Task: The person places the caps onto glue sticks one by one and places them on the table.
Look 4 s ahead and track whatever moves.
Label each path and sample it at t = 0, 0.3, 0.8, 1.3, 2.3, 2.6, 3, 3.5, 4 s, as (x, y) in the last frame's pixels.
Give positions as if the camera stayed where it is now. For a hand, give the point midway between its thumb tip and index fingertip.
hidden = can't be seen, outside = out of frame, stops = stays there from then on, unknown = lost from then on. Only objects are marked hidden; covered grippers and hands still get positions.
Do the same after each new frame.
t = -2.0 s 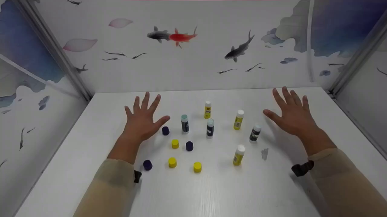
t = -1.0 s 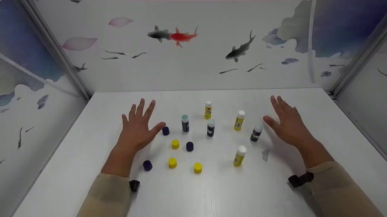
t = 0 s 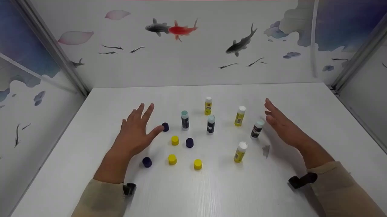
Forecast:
right hand: (266, 108) (263, 110) (259, 114) (255, 122) (254, 128) stops

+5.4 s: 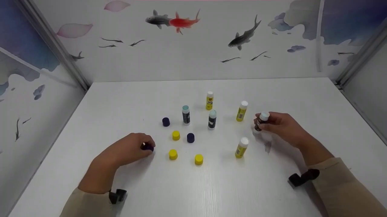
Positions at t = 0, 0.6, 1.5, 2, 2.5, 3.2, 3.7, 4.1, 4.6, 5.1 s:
dark blue glue stick: (262, 122) (263, 119) (264, 116) (262, 116) (257, 119) (255, 122) (255, 126) (252, 130) (246, 136) (243, 140)
dark blue cap: (148, 148) (159, 136) (187, 124) (193, 120) (196, 119) (203, 123) (209, 126) (211, 128) (216, 133) (218, 136)
left hand: (157, 151) (170, 139) (196, 127) (201, 123) (204, 122) (211, 125) (215, 129) (218, 132) (223, 137) (225, 140)
right hand: (259, 123) (260, 119) (262, 117) (260, 115) (255, 121) (252, 124) (251, 129) (246, 133) (242, 139) (239, 142)

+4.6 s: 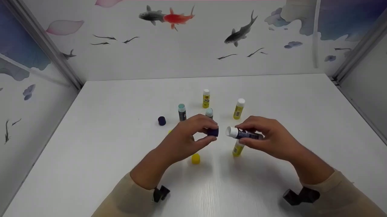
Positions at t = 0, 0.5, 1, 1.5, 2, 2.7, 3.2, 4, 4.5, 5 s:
dark blue glue stick: (244, 134) (240, 138) (239, 140) (239, 142) (239, 142) stops
dark blue cap: (212, 132) (215, 135) (218, 139) (220, 140) (221, 142) (222, 143) stops
left hand: (220, 136) (222, 139) (225, 143) (225, 144) (227, 146) (229, 146) (231, 147) stops
right hand: (240, 137) (236, 141) (235, 143) (234, 143) (233, 146) stops

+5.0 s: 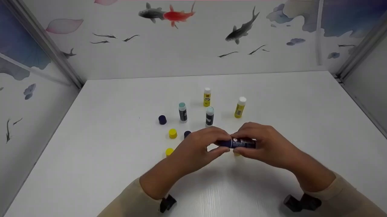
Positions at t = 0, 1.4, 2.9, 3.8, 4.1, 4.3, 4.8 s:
dark blue glue stick: (242, 143) (249, 138) (265, 109) (263, 103) (262, 102) (261, 101) (258, 100)
dark blue cap: (226, 143) (230, 137) (264, 96) (267, 91) (266, 90) stops
left hand: (233, 146) (221, 142) (192, 141) (186, 146) (184, 148) (183, 149) (182, 153)
right hand: (235, 146) (240, 141) (264, 105) (264, 98) (263, 96) stops

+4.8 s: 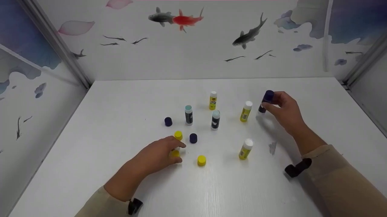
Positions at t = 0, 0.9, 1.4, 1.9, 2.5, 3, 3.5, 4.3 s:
yellow cap: (175, 154) (175, 154) (175, 155) (176, 155) (176, 156) (176, 155) (179, 154) (182, 152)
right hand: (266, 101) (264, 103) (264, 104) (264, 106) (271, 103) (274, 106) (269, 111) (259, 122)

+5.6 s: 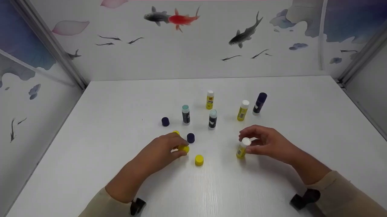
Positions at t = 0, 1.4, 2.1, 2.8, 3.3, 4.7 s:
yellow cap: (184, 149) (187, 148) (188, 147) (191, 146) (193, 144) (200, 142)
left hand: (191, 152) (193, 151) (194, 150) (196, 149) (198, 147) (206, 145)
right hand: (244, 143) (243, 151) (243, 149) (244, 147) (244, 147) (238, 149)

